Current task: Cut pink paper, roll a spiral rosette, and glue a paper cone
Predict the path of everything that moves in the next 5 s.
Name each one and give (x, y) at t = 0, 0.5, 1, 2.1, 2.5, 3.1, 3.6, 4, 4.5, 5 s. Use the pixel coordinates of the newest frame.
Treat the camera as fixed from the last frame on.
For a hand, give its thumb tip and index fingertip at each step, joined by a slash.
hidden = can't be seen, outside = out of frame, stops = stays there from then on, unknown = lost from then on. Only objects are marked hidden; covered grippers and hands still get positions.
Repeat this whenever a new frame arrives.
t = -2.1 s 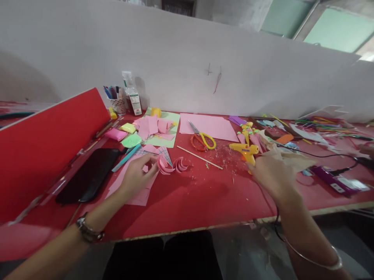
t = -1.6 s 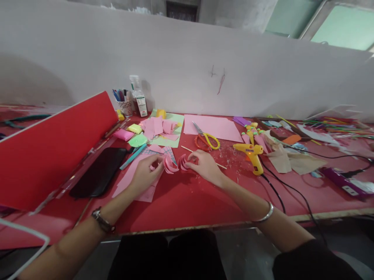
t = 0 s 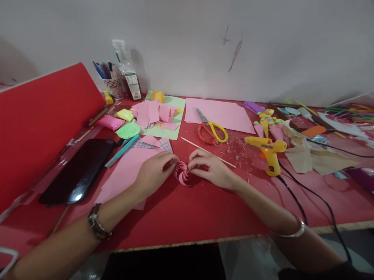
pink paper spiral rosette: (183, 173) (185, 174) (186, 173) (184, 172) (185, 173) (183, 179) (184, 183) (183, 179) (185, 181) (184, 182)
left hand: (174, 163)/(177, 164) (176, 167)/(176, 167) (176, 167)/(181, 166) (179, 169)/(180, 171) (177, 164)/(181, 157) (178, 168)/(184, 168) (178, 173)/(181, 175) (177, 171)/(178, 175) (179, 175)/(181, 177) (180, 173)/(182, 174)
right hand: (190, 171)/(188, 174) (191, 169)/(189, 169) (193, 171)/(194, 172) (190, 171)/(189, 174) (190, 171)/(188, 175) (190, 176)/(187, 178) (190, 178)/(188, 180) (191, 177)/(190, 180) (192, 178)/(190, 180) (188, 182)/(188, 182)

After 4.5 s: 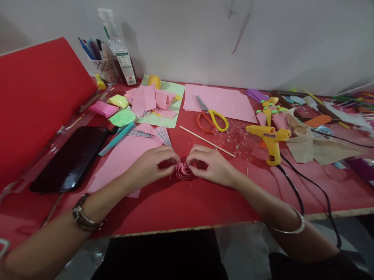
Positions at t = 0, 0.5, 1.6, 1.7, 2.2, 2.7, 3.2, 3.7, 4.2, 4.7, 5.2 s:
pink paper spiral rosette: (183, 170) (182, 171) (183, 174) (183, 174) (182, 172) (184, 160) (183, 163) (184, 171) stops

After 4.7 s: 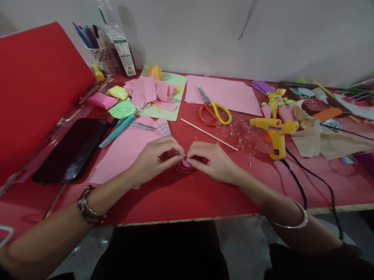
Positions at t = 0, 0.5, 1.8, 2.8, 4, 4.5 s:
pink paper spiral rosette: (185, 164) (184, 164) (184, 161) (178, 161) (176, 167) (175, 170)
left hand: (182, 156)/(183, 158) (182, 155)/(183, 157) (167, 142)/(169, 153) (183, 173)/(190, 145) (184, 176)/(176, 174) (183, 177)/(173, 176)

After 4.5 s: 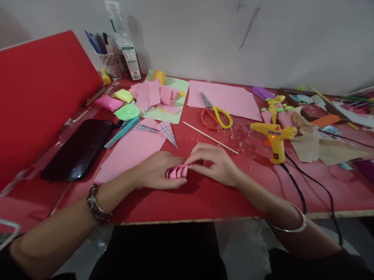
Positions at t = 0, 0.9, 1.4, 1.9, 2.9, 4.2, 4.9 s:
pink paper spiral rosette: (177, 171) (178, 168) (179, 166) (181, 163) (177, 164) (182, 155) (185, 157)
left hand: (185, 179)/(175, 177) (184, 171)/(176, 169) (185, 170)/(179, 167) (187, 171)/(185, 160) (190, 175)/(184, 168) (186, 161)/(190, 141) (189, 168)/(197, 145)
right hand: (189, 167)/(186, 168) (187, 165)/(188, 167) (188, 165)/(188, 162) (184, 177)/(180, 157) (182, 177)/(178, 166) (180, 172)/(186, 151) (184, 165)/(185, 147)

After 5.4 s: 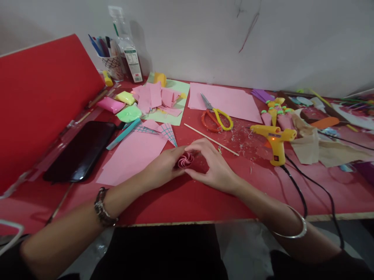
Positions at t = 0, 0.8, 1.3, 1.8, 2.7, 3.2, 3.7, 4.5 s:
pink paper cone with blue grid lines: (169, 134) (169, 134) (169, 134) (169, 134) (172, 124) (187, 127) (199, 174) (160, 141)
left hand: (187, 167)/(191, 159) (188, 170)/(189, 154) (187, 159)/(186, 150) (174, 143)/(175, 141) (171, 137)/(171, 122) (177, 139)/(179, 112) (195, 191)/(199, 178) (183, 149)/(165, 149)
right hand: (188, 169)/(185, 155) (188, 169)/(184, 153) (196, 152)/(194, 142) (199, 146)/(197, 143) (199, 151)/(196, 150) (204, 142)/(206, 125) (203, 166)/(199, 171) (272, 153)/(288, 161)

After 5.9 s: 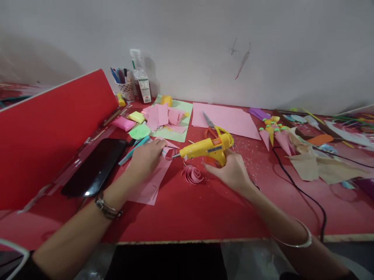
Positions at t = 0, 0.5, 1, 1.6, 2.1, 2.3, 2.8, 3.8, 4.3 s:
right hand: (203, 163)/(211, 158) (208, 164)/(209, 155) (211, 163)/(211, 154) (214, 162)/(212, 154) (216, 161)/(213, 154) (216, 161)/(214, 153) (217, 159)/(216, 157) (212, 157)/(218, 149) (208, 159)/(216, 151)

